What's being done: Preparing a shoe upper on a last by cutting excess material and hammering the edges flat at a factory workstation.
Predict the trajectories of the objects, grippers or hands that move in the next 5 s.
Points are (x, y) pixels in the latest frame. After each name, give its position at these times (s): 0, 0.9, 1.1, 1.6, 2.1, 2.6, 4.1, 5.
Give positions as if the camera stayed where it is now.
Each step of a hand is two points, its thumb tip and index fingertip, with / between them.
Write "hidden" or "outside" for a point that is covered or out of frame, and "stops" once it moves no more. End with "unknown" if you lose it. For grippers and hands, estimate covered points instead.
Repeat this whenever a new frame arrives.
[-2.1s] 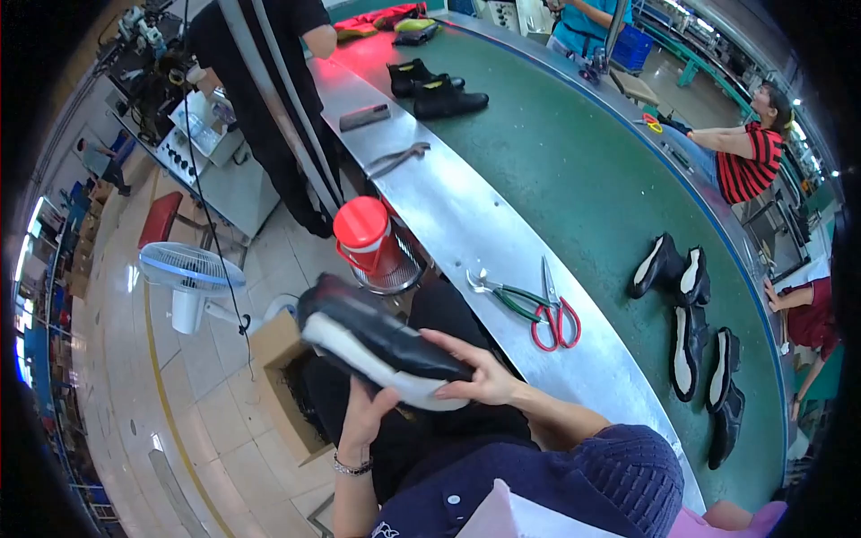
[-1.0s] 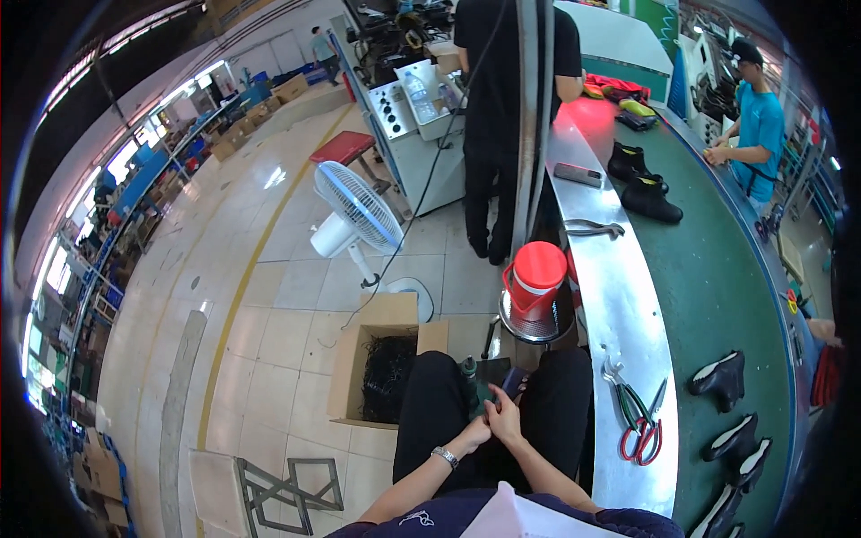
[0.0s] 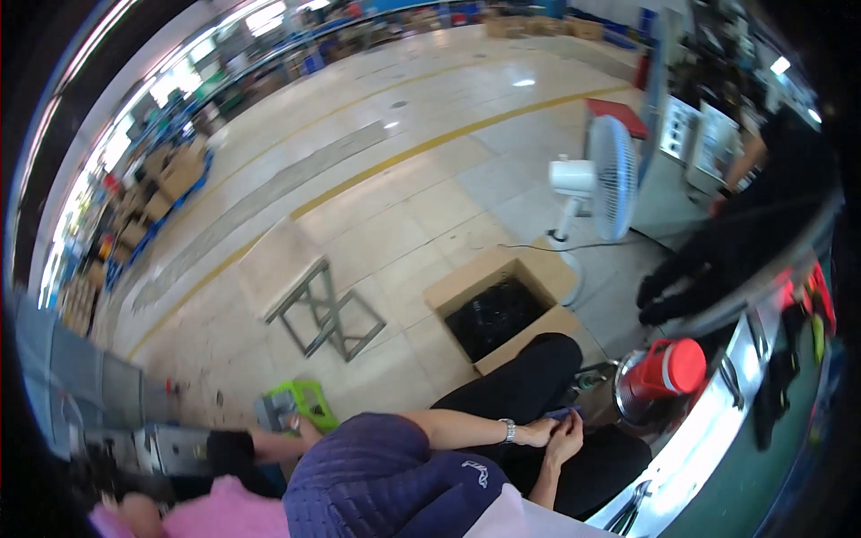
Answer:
black ankle boot on a last: (767, 414) (767, 414) (767, 414) (767, 414) (767, 414) (767, 414) (761, 438) (605, 424)
left hand: (560, 435)/(562, 432) (565, 434)/(560, 435) (565, 433)/(561, 435) (560, 429)/(564, 427) (551, 429)/(553, 427) (545, 442)/(546, 438) (539, 437)/(544, 439) (536, 458)/(580, 406)
right hand: (569, 417)/(573, 409) (571, 418)/(575, 412) (571, 418)/(575, 412) (566, 417)/(569, 411) (560, 413)/(570, 408) (559, 423)/(569, 417) (778, 443)/(772, 449) (651, 491)/(664, 487)

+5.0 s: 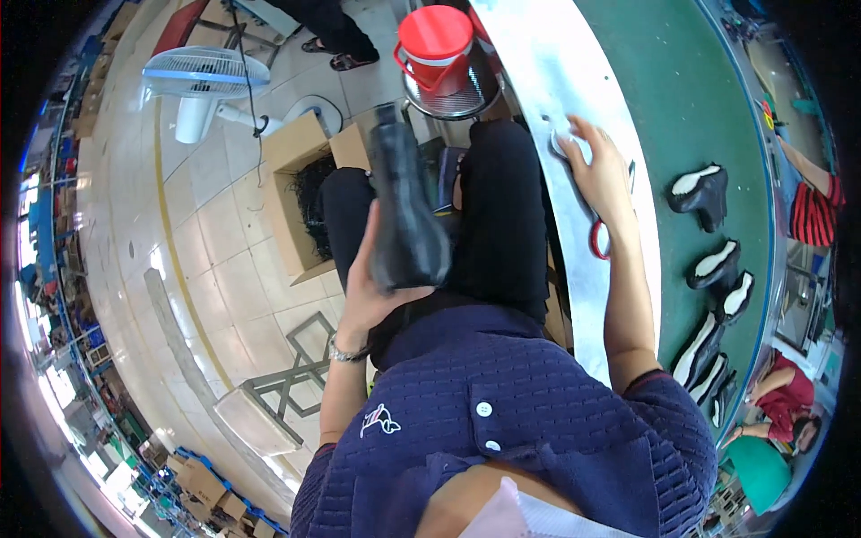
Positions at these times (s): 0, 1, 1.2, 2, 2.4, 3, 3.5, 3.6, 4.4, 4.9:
black ankle boot on a last: (406, 208) (365, 220) (355, 215) (364, 222) (371, 225) (380, 226) (382, 226) (387, 224) (390, 228) (384, 220)
green-handled lasting pliers: (570, 164) (396, 181) (400, 179) (376, 148) (357, 116) (387, 149) (574, 143) stops
red-handled scissors: (604, 229) (604, 229) (604, 229) (604, 229) (604, 229) (604, 229) (604, 229) (629, 196) (420, 254) (452, 221)
left hand: (427, 291)/(386, 214) (359, 185)/(343, 156) (351, 168)/(346, 151) (350, 175)/(353, 158) (350, 171)/(353, 156) (344, 170)/(332, 156) (337, 180)/(347, 149) (331, 177)/(342, 145) (373, 215)/(339, 185) (361, 190)/(345, 167)
right hand: (566, 144)/(575, 121) (400, 188)/(394, 156) (399, 189)/(397, 152) (420, 164)/(382, 116) (387, 155)/(351, 95) (416, 169)/(387, 113) (586, 177)/(604, 156) (607, 204)/(629, 189) (457, 289)/(445, 281) (447, 248)/(468, 262)

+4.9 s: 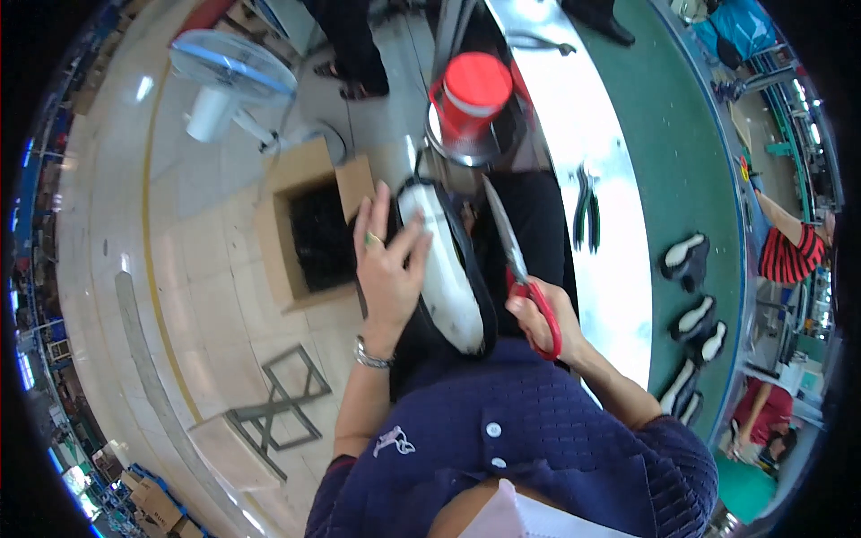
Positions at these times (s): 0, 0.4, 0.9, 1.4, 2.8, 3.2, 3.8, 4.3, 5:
black ankle boot on a last: (444, 269) (447, 273) (447, 273) (489, 194) (484, 205) (481, 202) (485, 194) stops
green-handled lasting pliers: (587, 208) (587, 208) (587, 208) (586, 210) (562, 167) (562, 172) (540, 166) (527, 163) (500, 186)
red-handled scissors: (522, 276) (624, 281) stops
left hand: (423, 237)/(410, 212) (339, 245)/(339, 238) (313, 235)/(288, 219) (508, 189)/(501, 162) (496, 227)/(501, 182) (496, 223)/(496, 178) (501, 218)/(497, 175) (503, 215)/(494, 176) (475, 216)/(475, 184)
right hand: (504, 299)/(514, 311) (603, 288)/(616, 284) (581, 229)/(599, 215) (574, 211)/(581, 204) (551, 194)/(549, 154) (551, 185)/(551, 149) (539, 190)/(536, 149) (530, 197)/(529, 150) (511, 209)/(504, 157)

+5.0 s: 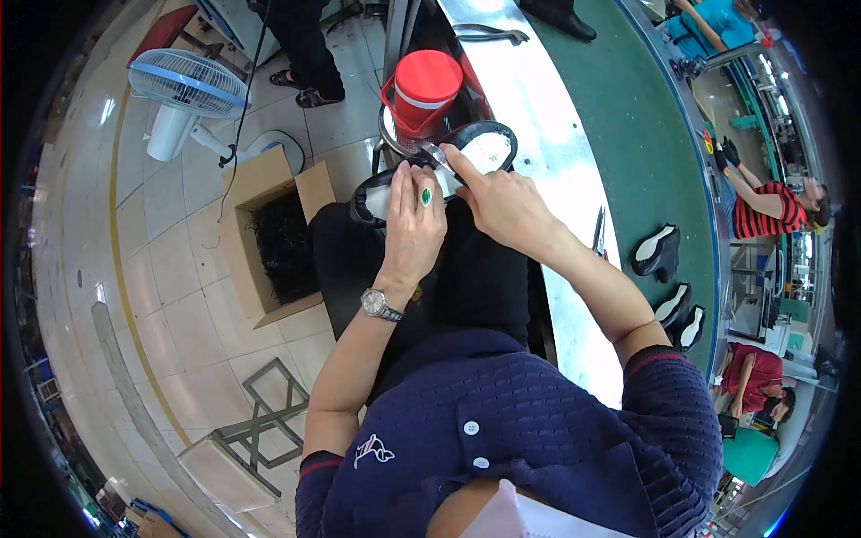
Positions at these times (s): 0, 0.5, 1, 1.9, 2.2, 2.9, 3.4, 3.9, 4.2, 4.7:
black ankle boot on a last: (433, 175) (437, 172) (435, 172) (374, 265) (396, 264) (403, 260) (398, 264) stops
green-handled lasting pliers: (447, 167) (433, 171) (411, 170) (413, 271) (395, 289) (425, 301) (366, 193) (373, 208) (382, 230) (371, 279)
left hand: (428, 202)/(425, 170) (406, 217)/(396, 165) (405, 225)/(367, 157) (336, 283)/(337, 276) (367, 298)/(370, 302) (369, 269)/(381, 239) (385, 264)/(374, 223) (381, 264)/(370, 225) (385, 267)/(374, 228) (397, 298)/(378, 238)
right hand: (464, 192)/(452, 139) (450, 191)/(439, 140) (425, 202)/(419, 150) (438, 295)/(404, 251) (443, 299)/(397, 271) (455, 313)/(404, 290) (396, 234)/(344, 203) (403, 238)/(357, 213) (410, 252)/(366, 228) (411, 284)/(356, 263)

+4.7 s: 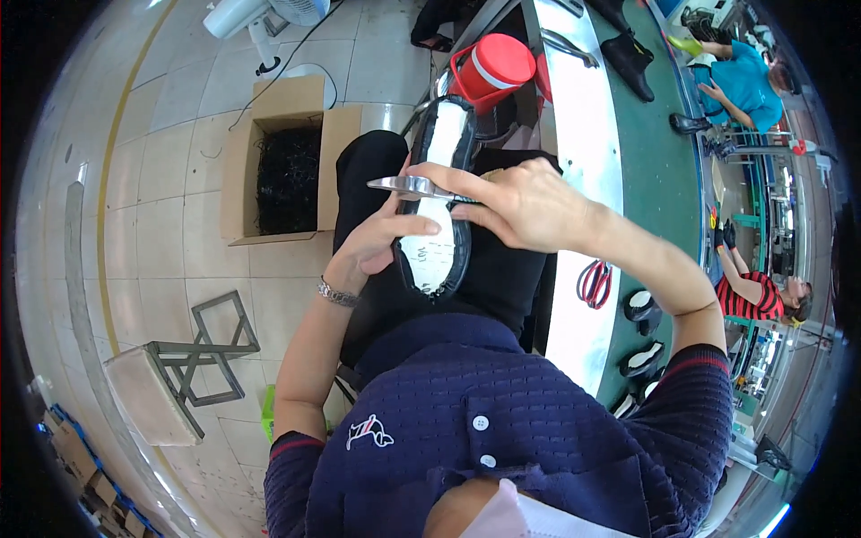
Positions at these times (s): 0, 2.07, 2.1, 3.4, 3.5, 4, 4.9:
green-handled lasting pliers: (430, 191) (409, 228) (421, 227) (408, 253) (379, 306) (419, 269) (460, 132)
left hand: (437, 229)/(424, 172) (424, 236)/(432, 209) (426, 239)/(433, 208) (442, 273)/(402, 200) (446, 284)/(390, 200) (442, 288)/(445, 259) (439, 201)/(417, 161)
right hand: (467, 212)/(425, 167) (476, 231)/(401, 199) (480, 231)/(406, 199) (469, 256)/(392, 235) (460, 285)/(383, 278) (471, 277)/(407, 245) (481, 151)/(449, 107)

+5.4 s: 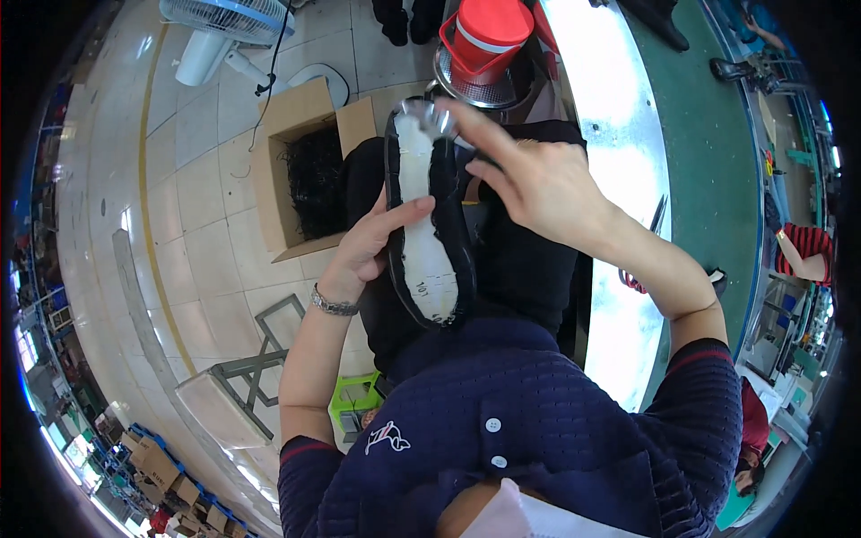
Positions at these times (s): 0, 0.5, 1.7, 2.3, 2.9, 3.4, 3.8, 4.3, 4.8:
black ankle boot on a last: (426, 213) (442, 193) (695, 158) (709, 182) stops
black ankle boot on a last: (658, 19) (658, 19) (658, 19) (658, 19) (694, 7) (786, 185) (551, 229) (374, 222) (419, 211)
green-handled lasting pliers: (447, 130) (598, 164) (620, 181) (620, 181) (620, 181) (620, 181) (620, 181) (620, 181) (552, 169)
left hand: (427, 210)/(417, 175) (464, 284)/(411, 174) (396, 209)/(369, 171) (395, 203)/(360, 167) (393, 199)/(359, 165) (560, 231)/(554, 116) (513, 291)/(496, 178) (359, 246)/(363, 222) (419, 189)/(400, 163)
right hand: (481, 174)/(447, 116) (589, 184)/(609, 147) (705, 180)/(720, 179) (638, 35)/(642, 25) (658, 14)/(660, 17) (745, 93)/(721, 83) (604, 139)/(576, 136) (593, 181)/(607, 162) (547, 184)/(540, 136)

